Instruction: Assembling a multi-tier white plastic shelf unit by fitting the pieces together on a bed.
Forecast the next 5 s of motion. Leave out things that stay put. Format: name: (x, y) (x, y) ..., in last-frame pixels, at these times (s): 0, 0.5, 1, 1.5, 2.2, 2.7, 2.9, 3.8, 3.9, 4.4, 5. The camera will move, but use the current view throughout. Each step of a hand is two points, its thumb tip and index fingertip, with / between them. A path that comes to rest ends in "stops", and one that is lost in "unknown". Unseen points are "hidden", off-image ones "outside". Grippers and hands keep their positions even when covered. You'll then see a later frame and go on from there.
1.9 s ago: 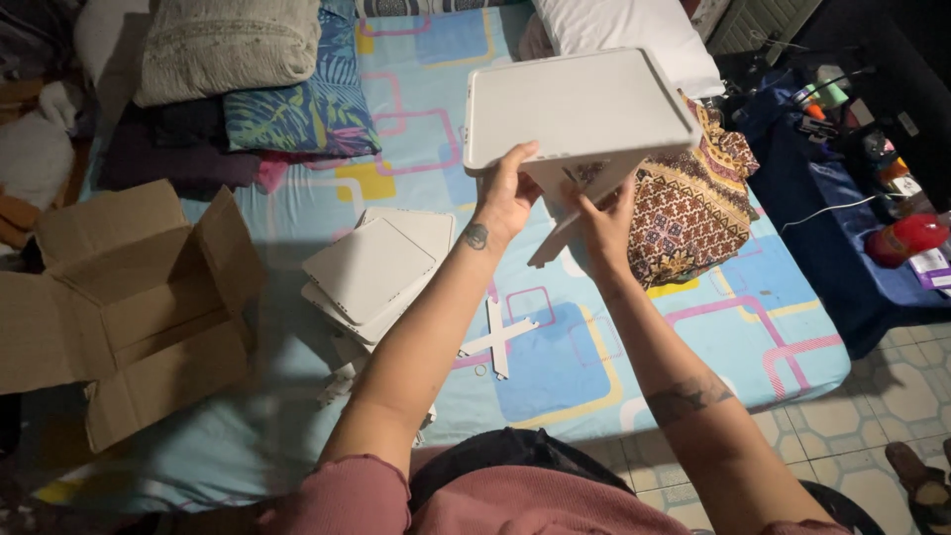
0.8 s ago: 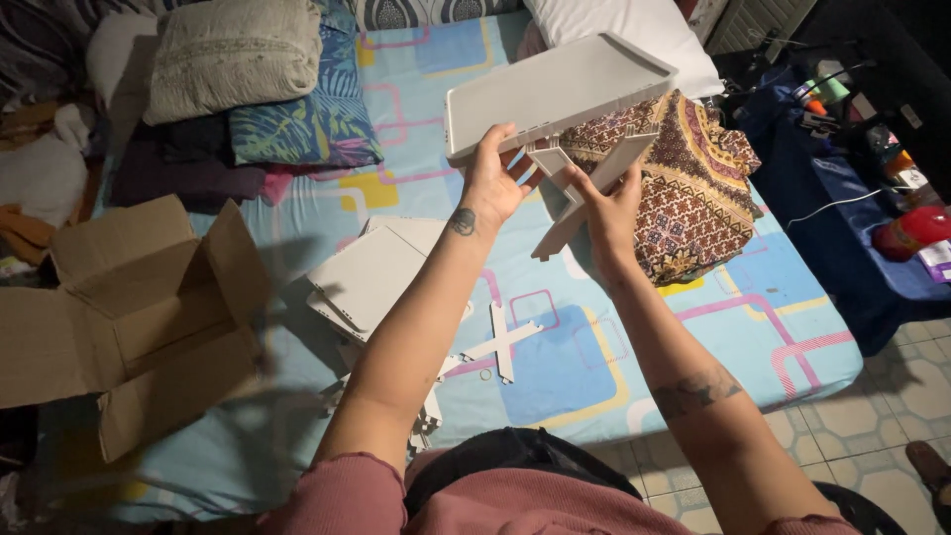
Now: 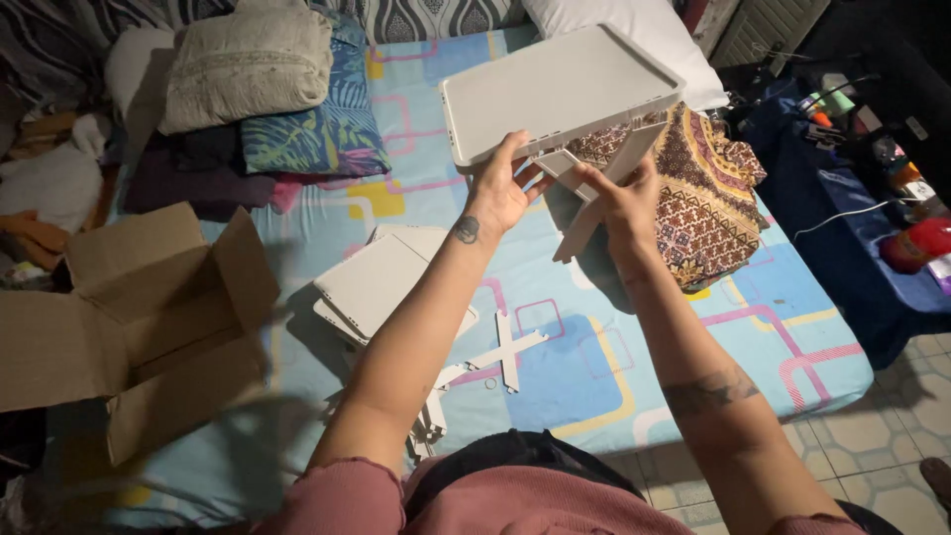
white plastic shelf tray: (560, 91) (575, 85) (556, 98) (542, 112) (533, 131) (534, 95) (535, 98) (535, 102) (540, 106) (540, 129) (553, 143)
white X-shaped plastic support: (603, 187) (605, 178) (604, 186) (599, 182) (592, 207) (585, 202) (583, 203) (609, 187) (615, 188) (607, 197) (629, 189)
left hand: (524, 134)/(523, 132) (534, 137)/(536, 129) (536, 147)/(530, 144) (522, 144)/(523, 140) (514, 153)/(514, 161) (514, 146)/(511, 145) (508, 146)/(498, 146) (518, 140)/(518, 147) (518, 140)/(519, 147) (522, 143)/(521, 146) (526, 157)/(533, 125)
right hand: (579, 167)/(610, 146) (593, 167)/(620, 138) (584, 173)/(619, 146) (547, 190)/(571, 154) (540, 188)/(558, 165) (528, 183)/(551, 170) (523, 182)/(544, 168) (525, 181)/(553, 126) (527, 182)/(552, 129) (533, 181)/(554, 135) (566, 155)/(588, 119)

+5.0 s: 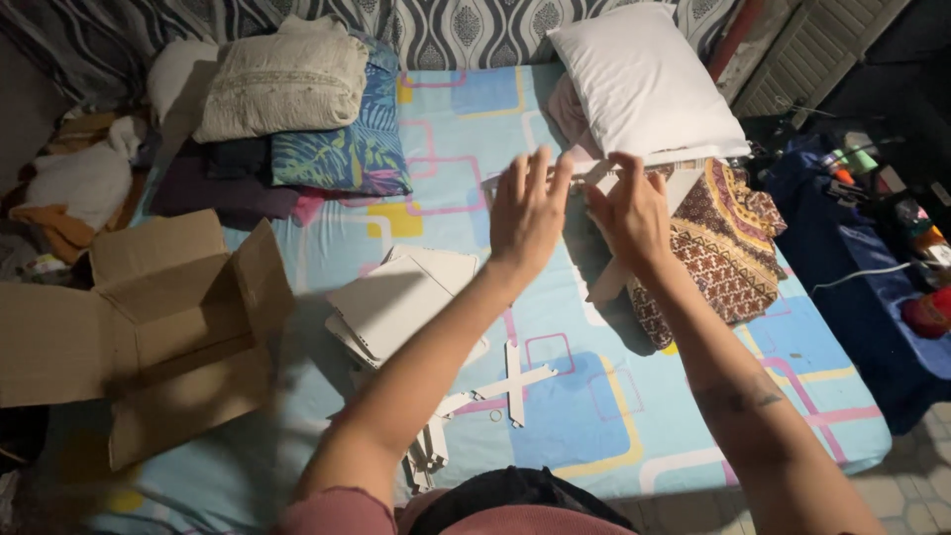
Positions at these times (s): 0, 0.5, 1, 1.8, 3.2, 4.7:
white plastic shelf tray: (576, 175) (558, 231) (561, 261) (577, 223) (624, 168) (616, 190)
white X-shaped plastic support: (646, 226) (639, 236) (625, 235) (656, 213) (673, 219) (667, 242)
left hand: (549, 186)/(560, 156) (561, 174)/(560, 164) (570, 211)/(567, 201) (570, 185)/(568, 187) (577, 205)/(584, 182) (584, 236)/(590, 201)
right hand: (587, 188)/(612, 155) (587, 206)/(607, 169) (616, 222)/(618, 219) (597, 210)/(628, 170) (693, 151)/(683, 169) (601, 241)/(621, 208)

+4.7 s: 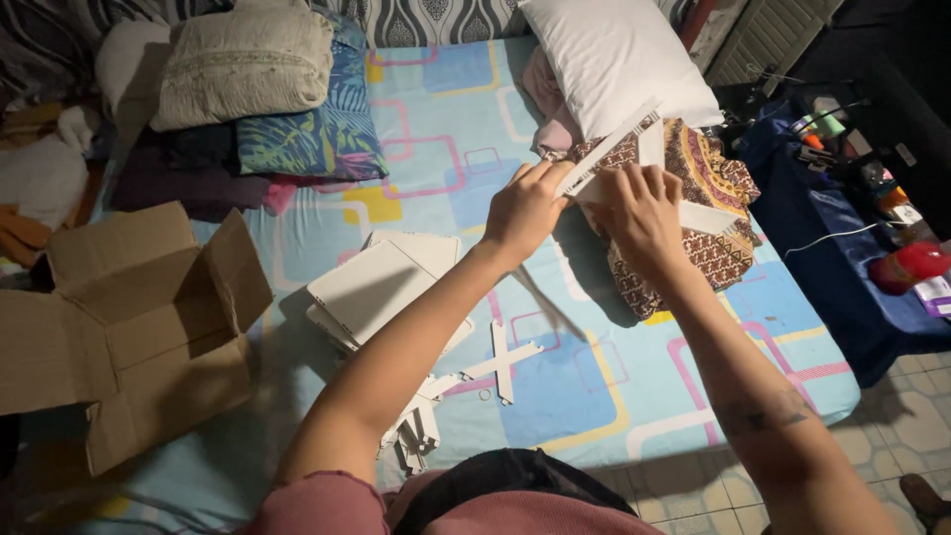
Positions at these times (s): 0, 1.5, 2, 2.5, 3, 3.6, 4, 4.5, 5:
white plastic shelf tray: (597, 155) (575, 413) (579, 409) (573, 428) (568, 444) (568, 440) (566, 444) (566, 450) (577, 405)
white X-shaped plastic support: (651, 205) (569, 356) (586, 335) (580, 362) (571, 360) (572, 368) (573, 371) (574, 378) (575, 346)
left hand: (567, 203)/(571, 167) (532, 377)/(539, 353) (600, 349)/(587, 335) (572, 368)/(572, 369) (573, 373)/(565, 370) (571, 378)/(567, 372) (571, 381)/(570, 376) (571, 387)/(570, 383) (591, 357)/(576, 365)
right hand: (585, 207)/(604, 172) (613, 359)/(612, 343) (612, 369)/(619, 366) (614, 372)/(619, 374) (607, 391)/(614, 395) (606, 382)/(603, 382) (604, 386)/(602, 385) (603, 392)/(601, 391) (615, 359)/(620, 362)

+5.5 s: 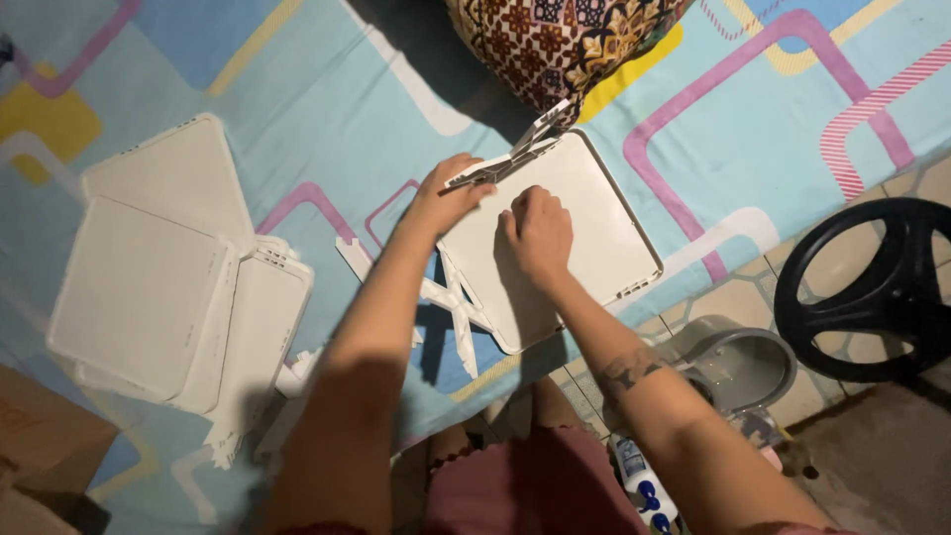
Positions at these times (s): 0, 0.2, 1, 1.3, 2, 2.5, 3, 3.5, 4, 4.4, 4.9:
white plastic shelf tray: (550, 242) (551, 242) (549, 243) (540, 239) (548, 241) (531, 243) (538, 244) (553, 232) (506, 164) (528, 185) (537, 189)
white X-shaped plastic support: (513, 156) (504, 160) (519, 162) (519, 160) (537, 152) (536, 159) (538, 165) (524, 151) (562, 235) (561, 255) (564, 253)
left hand: (500, 196)/(495, 171) (487, 185)/(483, 179) (463, 216)/(472, 208) (468, 203)/(471, 211) (474, 203)/(480, 199) (473, 203)/(470, 203) (476, 201)/(473, 205) (471, 203)/(472, 203) (442, 186)/(434, 174) (455, 211)/(447, 187) (478, 235)/(478, 185)
right hand: (505, 213)/(520, 203) (505, 211)/(522, 198) (476, 175)/(499, 173) (502, 209)/(525, 186) (501, 187)/(504, 178) (489, 185)/(494, 173) (485, 186)/(489, 175) (457, 234)/(440, 212) (656, 190)/(553, 175) (566, 250)/(542, 222) (554, 237)/(548, 231)

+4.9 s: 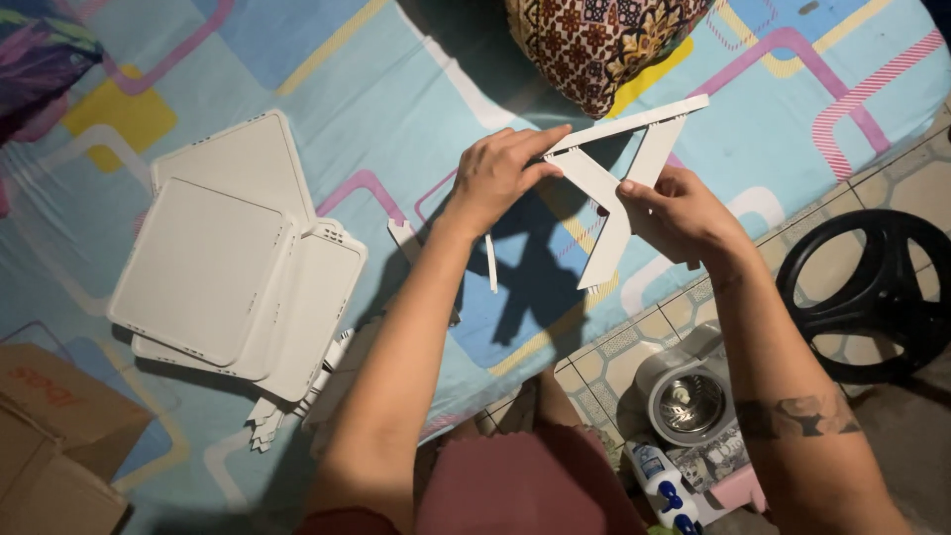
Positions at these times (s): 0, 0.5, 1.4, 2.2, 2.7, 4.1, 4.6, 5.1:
white plastic shelf tray: (617, 126) (621, 126) (629, 138) (578, 158) (511, 183) (368, 178) (238, 205) (255, 215)
white X-shaped plastic support: (627, 202) (627, 200) (630, 203) (598, 247) (557, 285) (509, 224) (395, 187) (409, 208)
white X-shaped plastic support: (421, 267) (421, 267) (421, 267) (421, 267) (421, 267) (421, 267) (402, 295) (492, 253)
left hand: (560, 174)/(564, 126) (560, 165)/(566, 127) (565, 169)/(545, 144) (581, 222)/(588, 199) (505, 261)/(519, 244) (337, 163)/(368, 147) (221, 235)/(250, 205) (245, 236)/(280, 207)
right hand: (621, 183)/(611, 187) (619, 180)/(612, 186) (622, 185)/(612, 182) (591, 236)/(598, 226) (536, 274)/(532, 252) (454, 307)/(435, 288) (431, 295)/(435, 268) (480, 283)/(508, 265)

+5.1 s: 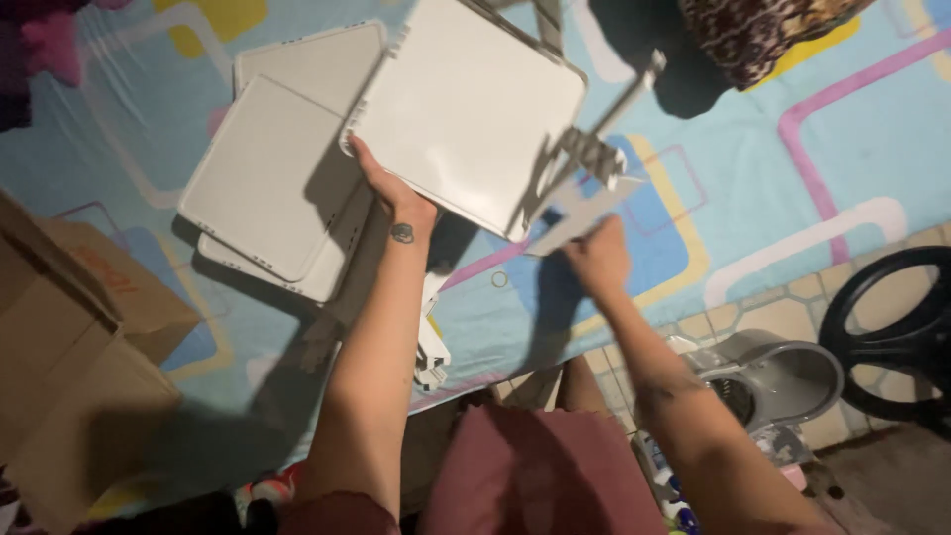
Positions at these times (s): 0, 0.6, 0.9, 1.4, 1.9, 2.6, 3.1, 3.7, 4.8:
white plastic shelf tray: (465, 114) (624, 135) (652, 143) stops
white X-shaped plastic support: (585, 146) (742, 107) (767, 103) stops
white X-shaped plastic support: (582, 213) (936, 167) (759, 178) (684, 203) (612, 199) (575, 184) (638, 185) (635, 176) (623, 186)
left hand: (349, 139)/(380, 115) (595, 215)/(616, 249) (554, 200)/(538, 204) (541, 183)/(535, 184) (551, 181)/(539, 131) (594, 202)/(576, 189) (607, 229)/(616, 204) (529, 171)/(528, 147) (612, 156)/(613, 131)
right hand: (563, 242)/(597, 229) (873, 206)/(883, 211) (753, 223)/(708, 235) (701, 216)/(668, 241) (627, 219)/(636, 209) (565, 239)/(585, 190) (614, 204)/(619, 199) (627, 194)/(637, 185) (620, 203)/(625, 198)

